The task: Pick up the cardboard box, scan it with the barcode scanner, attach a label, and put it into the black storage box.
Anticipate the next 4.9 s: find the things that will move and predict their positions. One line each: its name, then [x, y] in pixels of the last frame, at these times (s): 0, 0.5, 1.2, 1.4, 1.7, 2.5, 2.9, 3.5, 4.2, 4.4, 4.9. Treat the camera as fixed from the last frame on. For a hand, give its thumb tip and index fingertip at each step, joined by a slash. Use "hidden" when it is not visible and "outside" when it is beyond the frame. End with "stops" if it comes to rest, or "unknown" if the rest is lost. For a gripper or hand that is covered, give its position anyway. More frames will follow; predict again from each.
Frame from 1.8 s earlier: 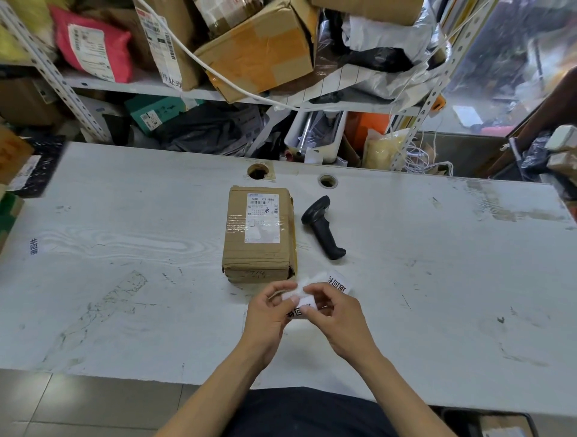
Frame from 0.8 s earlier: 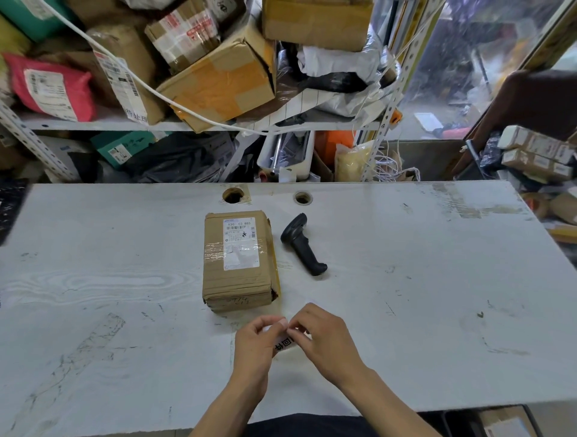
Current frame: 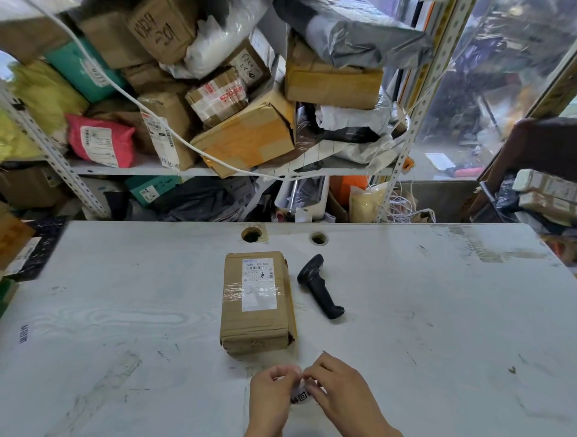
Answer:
strip of white labels: [301, 387] [300, 388] [295, 383] [301, 379] [309, 386] [314, 366] stops
white printed label sticker: [300, 395] [300, 396] [296, 388] [312, 374] [319, 371] [252, 317] [249, 316] [247, 304] [246, 325] [250, 320] [252, 321]
left hand: [297, 377]/[300, 378] [296, 376]/[300, 375] [292, 365]/[292, 364] [289, 360]/[290, 361] [295, 348]/[299, 354] [241, 312]/[242, 313] [237, 306]/[237, 310] [255, 317]/[260, 278] [243, 311]/[242, 310] [238, 311]/[239, 310] [230, 317]/[237, 324]
right hand: [305, 386]/[302, 380] [306, 386]/[306, 386] [305, 397]/[305, 394] [321, 404]/[319, 401] [325, 361]/[329, 361] [261, 313]/[261, 311] [258, 308]/[260, 308] [250, 315]/[252, 315] [247, 325]/[252, 320] [256, 324]/[257, 318] [253, 321]/[261, 306]

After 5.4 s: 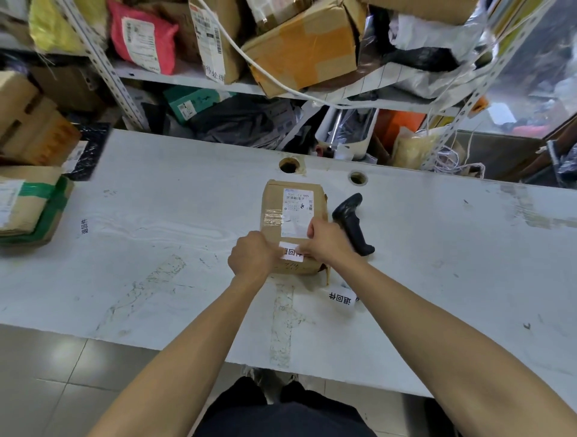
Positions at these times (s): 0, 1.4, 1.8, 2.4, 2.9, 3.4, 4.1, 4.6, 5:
brown cardboard box: [294, 225] [398, 227] outside outside outside outside outside outside outside
white printed label sticker: [291, 252] [382, 263] outside outside outside outside outside outside outside
left hand: [278, 249]/[263, 247] [370, 271]/[402, 192] outside outside outside outside outside outside outside
right hand: [297, 249]/[310, 237] [373, 272]/[452, 217] outside outside outside outside outside outside outside

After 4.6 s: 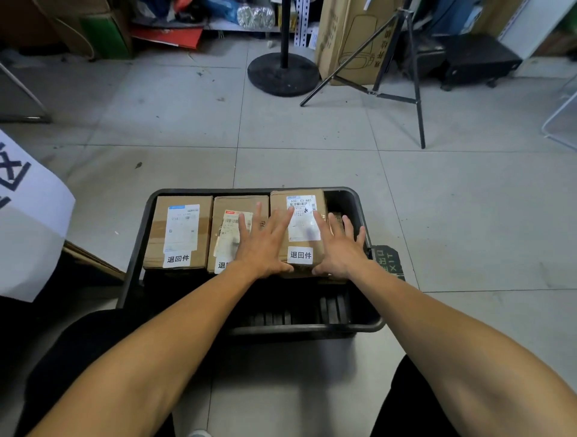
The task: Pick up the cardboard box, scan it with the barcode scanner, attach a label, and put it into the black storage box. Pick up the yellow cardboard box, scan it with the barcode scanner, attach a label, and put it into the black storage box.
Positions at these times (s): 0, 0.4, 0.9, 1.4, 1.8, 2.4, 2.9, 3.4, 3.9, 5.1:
brown cardboard box: [299, 230] [328, 182] [328, 182] hidden hidden hidden hidden hidden hidden hidden
white printed label sticker: [300, 255] [317, 244] [317, 244] hidden hidden hidden hidden hidden hidden hidden
left hand: [295, 266]/[288, 205] [268, 104]/[232, 21] unknown
right hand: [311, 270]/[319, 209] [342, 108]/[347, 32] unknown

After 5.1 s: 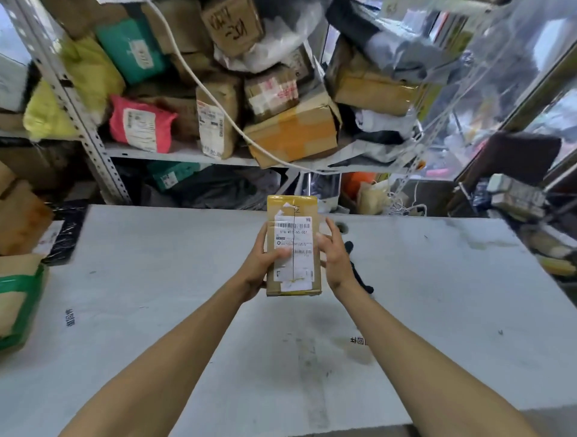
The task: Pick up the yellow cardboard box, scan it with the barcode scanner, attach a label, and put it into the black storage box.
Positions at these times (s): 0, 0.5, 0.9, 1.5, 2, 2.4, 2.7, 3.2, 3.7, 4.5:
yellow cardboard box: [293, 245] [312, 254] [303, 270] [284, 255] [283, 256] [282, 255] [283, 257] [286, 253] [297, 277] [291, 281]
black barcode scanner: [355, 270] [349, 265] [339, 262] [359, 247] [364, 244] [367, 243] [368, 242] [366, 240] [336, 257] [333, 264]
left hand: [295, 250]/[284, 227] [315, 257]/[299, 236] [316, 271]/[282, 253] [303, 252]/[257, 238] [301, 255]/[256, 240] [300, 256]/[255, 239] [300, 256]/[255, 239] [301, 253]/[258, 236] [304, 275]/[286, 267] [363, 319]/[350, 295]
right hand: [313, 231]/[321, 217] [356, 253]/[361, 249] [344, 276]/[351, 258] [357, 242]/[357, 250] [362, 239]/[363, 248] [366, 238]/[364, 247] [367, 236]/[364, 246] [364, 234]/[356, 245] [343, 267]/[338, 257] [384, 305]/[380, 299]

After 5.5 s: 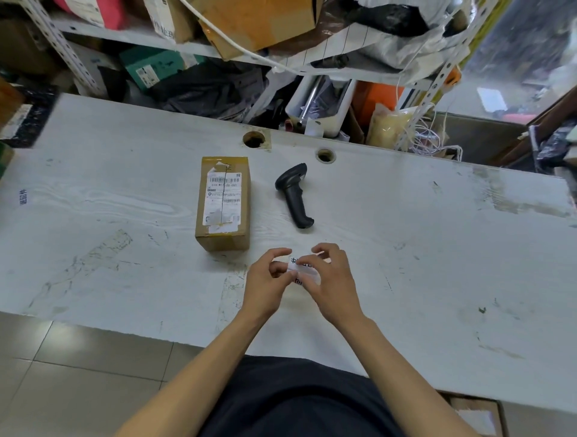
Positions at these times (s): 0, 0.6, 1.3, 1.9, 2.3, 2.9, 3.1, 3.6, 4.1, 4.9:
yellow cardboard box: [224, 202] [224, 202] [224, 202] [224, 202] [224, 202] [224, 202] [224, 202] [220, 201] [222, 201] [337, 212]
white printed label sticker: [301, 265] [303, 264] [326, 238] [282, 258] [244, 230] [219, 224] [223, 228] [225, 230] [224, 230] [320, 249]
left hand: [292, 272]/[292, 252] [296, 271]/[298, 249] [290, 270]/[292, 248] [275, 241]/[278, 245] [230, 220]/[232, 220] [202, 214]/[200, 219] [211, 218]/[194, 222] [210, 246]/[202, 185] [215, 248]/[209, 190] [305, 252]/[327, 188]
right hand: [297, 273]/[298, 263] [301, 266]/[302, 273] [336, 236]/[338, 240] [294, 253]/[312, 255] [249, 222]/[252, 234] [223, 216]/[233, 230] [222, 219]/[239, 222] [229, 217]/[236, 187] [231, 250]/[234, 192] [310, 277]/[359, 207]

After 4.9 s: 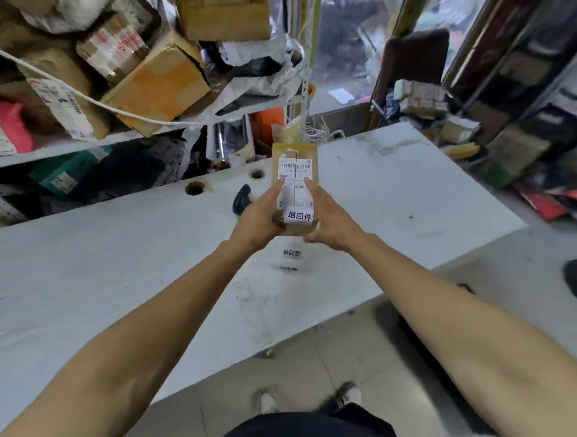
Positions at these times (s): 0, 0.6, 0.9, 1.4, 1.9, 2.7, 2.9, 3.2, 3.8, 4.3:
yellow cardboard box: [296, 188] outside outside outside outside outside [518, 314] [470, 328] [449, 331] [452, 343]
white printed label sticker: [299, 216] outside outside outside outside outside [530, 334] [479, 343] [457, 342] [461, 357]
left hand: [291, 224]/[283, 175] outside outside outside outside outside/[576, 302] [537, 341]/[513, 313] [483, 351]/[466, 328] [459, 350]/[444, 329] [454, 352]/[439, 329]
right hand: [303, 239]/[307, 177] outside outside outside outside outside [537, 333]/[528, 304] [485, 344]/[477, 320] [461, 343]/[454, 322] [459, 343]/[453, 322]

